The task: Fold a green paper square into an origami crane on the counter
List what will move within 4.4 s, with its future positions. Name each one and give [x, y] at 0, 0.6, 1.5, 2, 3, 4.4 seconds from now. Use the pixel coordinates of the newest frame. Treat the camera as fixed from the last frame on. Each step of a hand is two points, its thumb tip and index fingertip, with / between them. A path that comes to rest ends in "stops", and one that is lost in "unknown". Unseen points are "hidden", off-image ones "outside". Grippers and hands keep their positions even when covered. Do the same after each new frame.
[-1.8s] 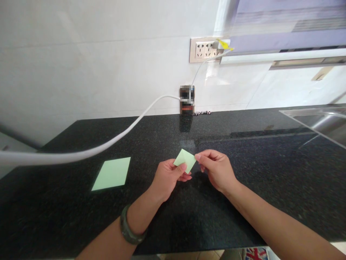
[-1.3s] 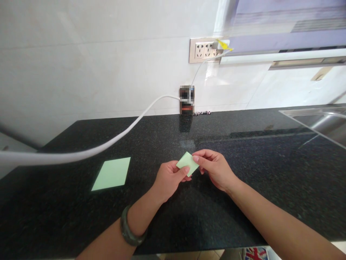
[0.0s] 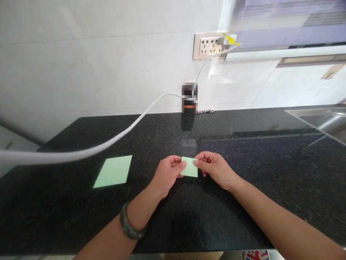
left hand: [188, 162]/[187, 163] [184, 158]/[184, 160] [186, 161]/[186, 155] [183, 158]/[185, 159] [181, 157]/[184, 160] [183, 159]/[186, 161]
right hand: [195, 161]/[195, 163] [194, 161]/[196, 159] [194, 163]/[193, 161] [196, 164]/[190, 158] [195, 170]/[185, 163] [193, 172]/[185, 166]

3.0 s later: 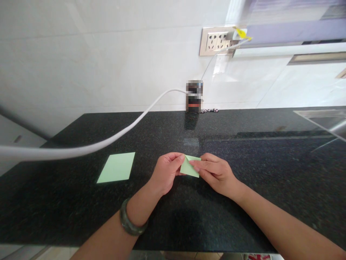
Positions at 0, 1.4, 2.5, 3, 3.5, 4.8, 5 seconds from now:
left hand: [185, 156]/[188, 159] [187, 159]/[190, 160] [189, 160]/[193, 158] [192, 163]/[194, 157] [192, 164]/[195, 158] [188, 159]/[190, 156] [188, 158]/[190, 157]
right hand: [199, 170]/[189, 162] [198, 172]/[189, 165] [198, 163]/[195, 164] [198, 163]/[196, 163] [198, 164]/[195, 166] [198, 163]/[197, 162] [197, 163]/[197, 162]

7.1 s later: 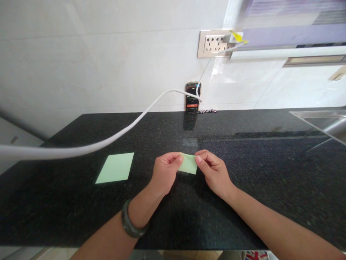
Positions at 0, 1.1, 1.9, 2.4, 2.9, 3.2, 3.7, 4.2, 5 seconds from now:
right hand: [196, 161]/[196, 165] [196, 167]/[190, 165] [197, 170]/[189, 167] [197, 172]/[188, 169] [198, 172]/[189, 169] [196, 169]/[190, 166] [196, 164]/[193, 164] [196, 172]/[187, 167] [194, 173]/[187, 168]

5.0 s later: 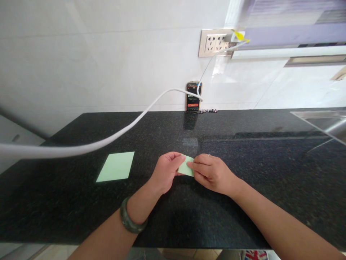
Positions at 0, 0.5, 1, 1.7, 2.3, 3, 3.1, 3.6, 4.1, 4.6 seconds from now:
left hand: [186, 157]/[186, 159] [186, 156]/[184, 162] [187, 157]/[187, 162] [186, 157]/[185, 164] [187, 158]/[189, 159] [186, 160]/[189, 156] [186, 160]/[189, 157] [186, 159]/[189, 159] [191, 164]/[190, 165] [189, 160]/[189, 166]
right hand: [194, 172]/[187, 167] [194, 173]/[186, 168] [191, 162]/[193, 157] [189, 167]/[190, 172] [191, 166]/[192, 170] [190, 168]/[193, 172] [190, 169]/[193, 172] stops

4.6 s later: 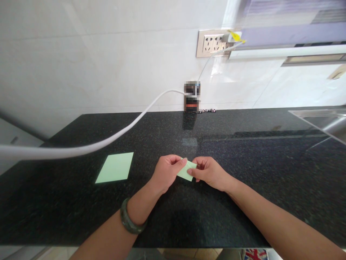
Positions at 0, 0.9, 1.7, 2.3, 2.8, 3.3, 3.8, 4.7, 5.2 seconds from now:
small folded green paper square: [187, 170] [186, 171] [187, 162] [186, 161] [183, 160] [184, 160] [185, 161] [190, 158] [190, 158]
left hand: [187, 160]/[187, 167] [188, 162]/[184, 169] [185, 158]/[183, 165] [187, 159]/[188, 162] [184, 156]/[186, 161] [185, 157]/[186, 161] [188, 159]/[188, 161] [191, 167]/[195, 166] [192, 168]/[197, 166]
right hand: [188, 172]/[194, 174] [186, 169]/[189, 175] [191, 162]/[193, 165] [196, 160]/[193, 154] [198, 167]/[190, 164] [195, 168]/[190, 166] [193, 161]/[192, 162] [196, 157]/[196, 157] [196, 157]/[196, 158]

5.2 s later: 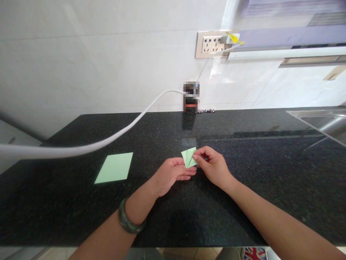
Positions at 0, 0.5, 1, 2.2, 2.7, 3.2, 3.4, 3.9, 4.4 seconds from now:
small folded green paper square: [189, 157] [189, 158] [188, 159] [188, 157] [192, 161] [191, 161] [198, 155] [190, 158] [191, 159]
left hand: [191, 167]/[196, 166] [192, 165]/[193, 166] [190, 164]/[192, 167] [190, 163]/[192, 167] [193, 165]/[195, 169] [193, 168]/[194, 168] [194, 171]/[194, 164] [190, 163]/[190, 173] [191, 165]/[190, 175]
right hand: [195, 157]/[195, 157] [194, 157]/[193, 158] [194, 157]/[193, 159] [193, 157]/[196, 163] [193, 157]/[195, 164] [192, 158]/[196, 164] [198, 152]/[203, 160] [193, 161]/[192, 164] [199, 153]/[194, 161]

